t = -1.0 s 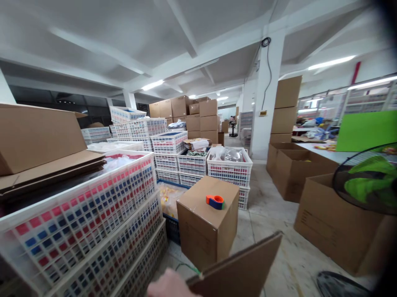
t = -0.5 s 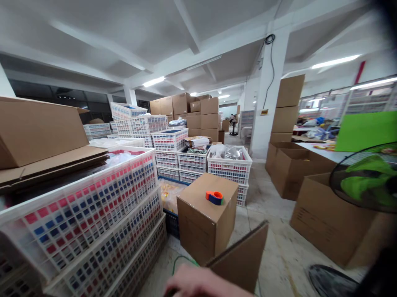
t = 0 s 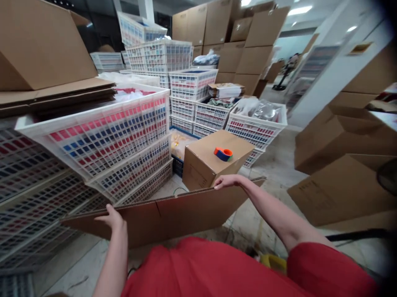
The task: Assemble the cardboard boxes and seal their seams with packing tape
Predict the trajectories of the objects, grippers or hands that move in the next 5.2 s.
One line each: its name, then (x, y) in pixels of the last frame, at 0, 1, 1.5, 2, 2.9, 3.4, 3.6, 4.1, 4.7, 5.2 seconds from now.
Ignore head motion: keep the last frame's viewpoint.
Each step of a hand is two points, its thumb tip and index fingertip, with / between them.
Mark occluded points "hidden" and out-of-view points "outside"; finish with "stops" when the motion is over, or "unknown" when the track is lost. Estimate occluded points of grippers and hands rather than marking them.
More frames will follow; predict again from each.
brown cardboard box: (171, 218) (199, 220) (174, 223) (150, 225) (145, 235) (135, 235) (138, 228) (151, 227) (154, 216) (160, 221)
right hand: (216, 190)/(215, 191) (218, 196)/(223, 198) (200, 167)/(203, 170) (200, 191)/(195, 180) unknown

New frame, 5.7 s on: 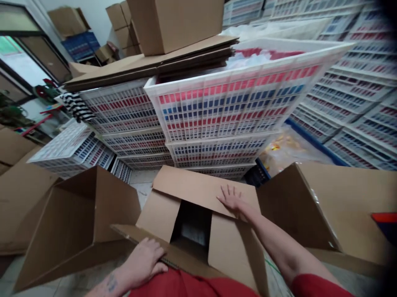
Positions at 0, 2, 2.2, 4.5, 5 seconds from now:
brown cardboard box: (195, 227) (193, 213) (190, 208) (203, 215) (197, 216)
blue and orange tape dispenser: (386, 228) (386, 228) (386, 228) hidden (180, 193)
left hand: (170, 264)/(164, 259) (156, 185)/(154, 183) (157, 182)/(156, 178) (170, 188)/(159, 178) (168, 193)/(156, 180)
right hand: (218, 196)/(223, 186) (214, 211)/(224, 202) (210, 208)/(222, 200) unknown

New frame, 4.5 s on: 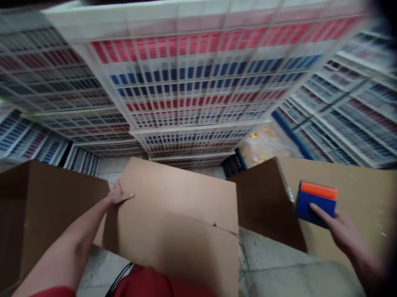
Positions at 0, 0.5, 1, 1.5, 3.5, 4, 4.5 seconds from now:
brown cardboard box: (174, 223) (184, 228) (167, 228) (155, 230) hidden hidden (178, 225)
blue and orange tape dispenser: hidden (96, 216) (99, 210) (95, 213) (87, 211) (89, 214) (84, 214)
left hand: (134, 194)/(120, 181) (130, 201)/(116, 183) (117, 200)/(112, 186) (113, 200)/(120, 205) unknown

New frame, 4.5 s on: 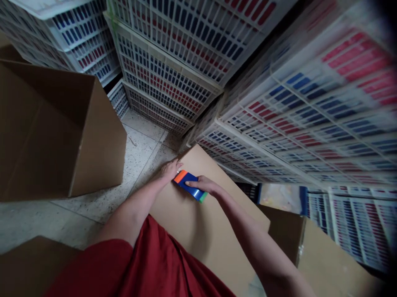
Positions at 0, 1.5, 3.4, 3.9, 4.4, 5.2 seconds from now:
brown cardboard box: (208, 219) (219, 215) (203, 195) (203, 195) (203, 195) (202, 190)
blue and orange tape dispenser: (190, 185) (289, 275) hidden outside outside outside
left hand: (183, 164)/(179, 161) (268, 278)/(258, 245) unknown
right hand: (185, 184)/(190, 187) (296, 283)/(288, 276) unknown

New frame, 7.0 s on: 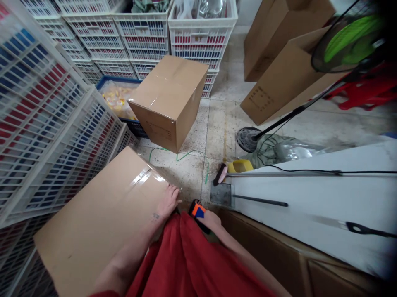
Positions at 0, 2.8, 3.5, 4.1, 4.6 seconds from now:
brown cardboard box: (105, 219) hidden (88, 215) (91, 228) (84, 271)
blue and orange tape dispenser: (200, 215) hidden (214, 231) (193, 222) (173, 273)

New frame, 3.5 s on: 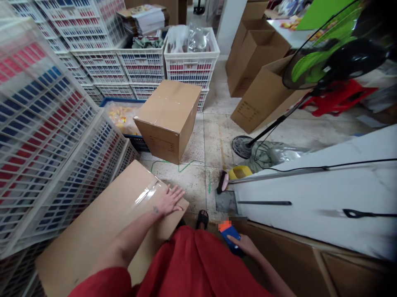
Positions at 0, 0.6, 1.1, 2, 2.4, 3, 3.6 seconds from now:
brown cardboard box: (112, 227) (113, 242) (118, 283) (107, 250) (109, 241) (103, 245) (104, 248)
blue and orange tape dispenser: (231, 237) (212, 227) (205, 276) (110, 237) (99, 229) (101, 233) (149, 268)
left hand: (183, 207)/(184, 190) (136, 216)/(133, 211) (183, 265)/(186, 263) (98, 201)/(97, 205) (96, 199)/(95, 201) (104, 196)/(103, 197) (108, 199)/(101, 192)
right hand: (228, 237)/(232, 243) (213, 231)/(212, 228) outside/(204, 275) (101, 239)/(112, 238) (90, 227)/(99, 228) (94, 232)/(104, 234) (143, 274)/(152, 272)

